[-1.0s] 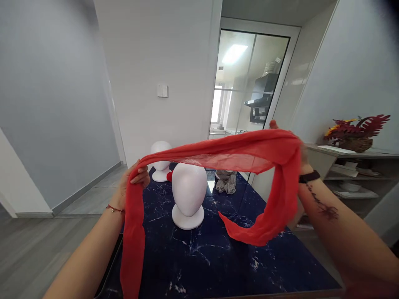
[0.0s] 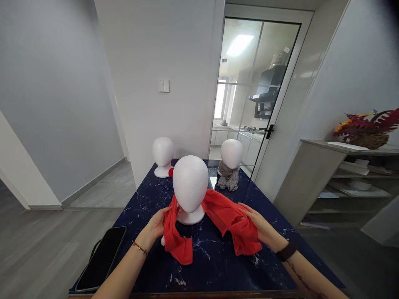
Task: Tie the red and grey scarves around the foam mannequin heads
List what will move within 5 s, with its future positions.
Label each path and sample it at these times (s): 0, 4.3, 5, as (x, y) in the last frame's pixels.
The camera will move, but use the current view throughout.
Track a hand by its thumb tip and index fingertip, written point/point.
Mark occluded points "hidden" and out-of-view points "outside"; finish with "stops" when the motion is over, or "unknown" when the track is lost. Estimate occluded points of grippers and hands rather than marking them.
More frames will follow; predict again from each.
light coral-red scarf: (215, 208) (193, 226) (189, 232)
left hand: (174, 209)/(179, 206) (190, 220)/(193, 220) (179, 234)/(182, 232)
right hand: (237, 210)/(236, 204) (201, 229)/(199, 228) (197, 236)/(194, 239)

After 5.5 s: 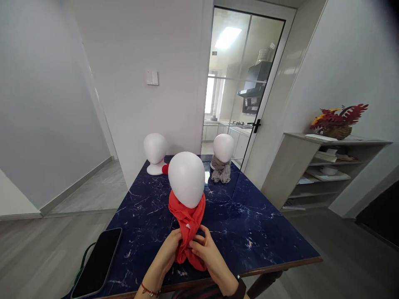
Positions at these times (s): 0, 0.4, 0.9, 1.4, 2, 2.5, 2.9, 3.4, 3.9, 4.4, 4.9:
light coral-red scarf: (188, 222) (188, 219) (190, 220) (189, 213) (188, 211) (191, 212) (191, 213) stops
left hand: (190, 237)/(191, 236) (194, 232)/(192, 228) (186, 222)/(182, 222) (188, 223)/(190, 221) (187, 229)/(192, 217) (188, 214)/(194, 217) (188, 219)/(192, 213) (185, 225)/(190, 212) (186, 226)/(192, 217) (186, 221)/(192, 214) (184, 219)/(189, 213)
right hand: (189, 240)/(196, 226) (189, 237)/(185, 234) (203, 236)/(204, 234) (202, 223)/(198, 222) (193, 215)/(192, 213) (201, 211)/(199, 209) (197, 209)/(196, 208) (203, 212)/(210, 208) (199, 218)/(193, 212) (199, 215)/(198, 210) (208, 213)/(204, 212)

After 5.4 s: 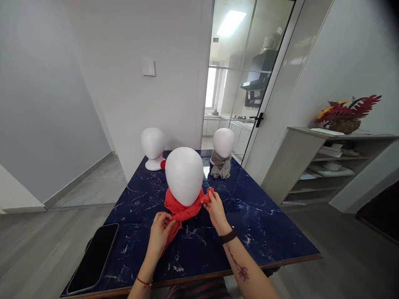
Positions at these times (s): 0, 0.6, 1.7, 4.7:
light coral-red scarf: (185, 212) (186, 212) (189, 219) hidden
right hand: (209, 190)/(209, 193) (206, 208)/(204, 207) (200, 210)/(198, 211) unknown

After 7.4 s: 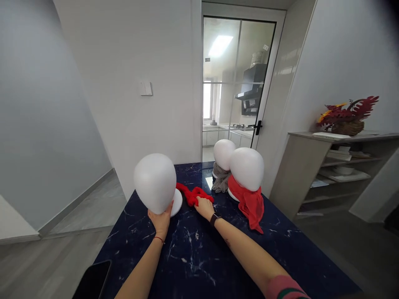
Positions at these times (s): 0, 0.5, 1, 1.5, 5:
white foam mannequin head: (156, 184) (174, 201) (172, 206) (170, 210) (179, 204)
deep red scarf: (195, 196) (226, 230) (239, 248) (236, 245) (177, 251)
left hand: (174, 204)/(163, 200) (187, 224)/(170, 217) (186, 232)/(171, 222) (186, 235)/(171, 225) (77, 277)/(78, 260)
right hand: (195, 202)/(197, 201) (229, 239)/(230, 238) (241, 262)/(241, 256) (239, 259)/(238, 253) (269, 183)/(265, 170)

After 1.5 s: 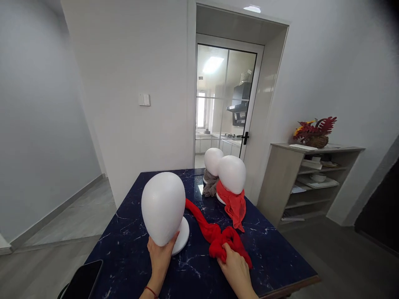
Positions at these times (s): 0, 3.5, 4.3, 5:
white foam mannequin head: (163, 209) (173, 198) stops
deep red scarf: (219, 239) (170, 233) (195, 186) (202, 203)
left hand: (176, 234)/(164, 226) (80, 264)/(83, 249) (157, 240)/(174, 241) (152, 216)/(165, 199)
right hand: (223, 255)/(223, 250) (245, 184)/(243, 174) (224, 155)/(215, 150) (255, 123)/(251, 125)

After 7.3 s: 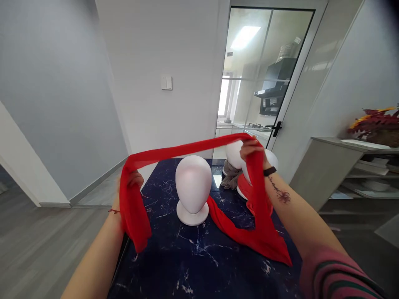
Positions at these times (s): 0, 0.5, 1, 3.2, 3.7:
deep red scarf: (196, 147) (224, 212) (215, 218) (235, 218) (189, 204)
right hand: (249, 137)/(253, 139) (218, 178)/(217, 173) (210, 209)/(205, 215) unknown

